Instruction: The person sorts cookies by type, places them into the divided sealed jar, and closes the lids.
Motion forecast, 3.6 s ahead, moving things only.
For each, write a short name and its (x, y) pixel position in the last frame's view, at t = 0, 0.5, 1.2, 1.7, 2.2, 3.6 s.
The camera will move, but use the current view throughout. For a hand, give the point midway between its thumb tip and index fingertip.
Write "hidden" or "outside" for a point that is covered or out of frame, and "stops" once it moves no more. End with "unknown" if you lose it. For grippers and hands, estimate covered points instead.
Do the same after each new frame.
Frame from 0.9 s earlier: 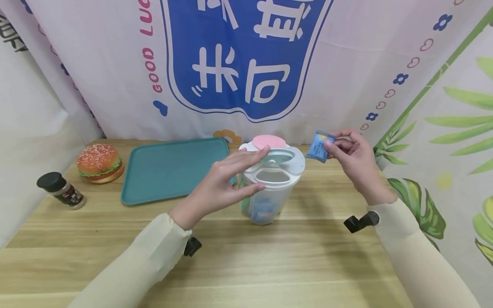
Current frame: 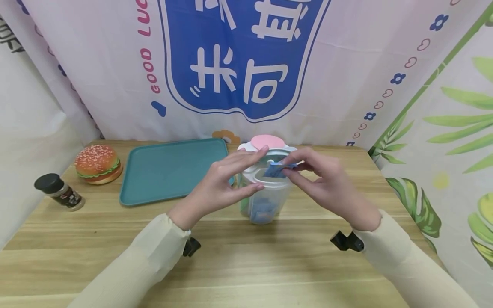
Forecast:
pale blue flip lid of the divided jar: (276, 157) (276, 157) (276, 157) (276, 156) (275, 158) (272, 173)
left hand: (258, 169) (258, 169) (257, 170) (257, 169) (257, 159) (257, 176)
right hand: (280, 170) (272, 181) (284, 164) (279, 152) (280, 156) (280, 182)

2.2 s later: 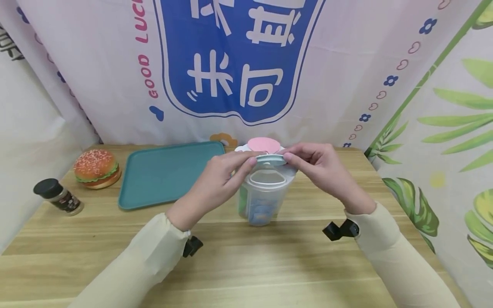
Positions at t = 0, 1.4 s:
pale blue flip lid of the divided jar: (270, 160) (267, 174)
left hand: (253, 161) (253, 177)
right hand: (275, 158) (275, 183)

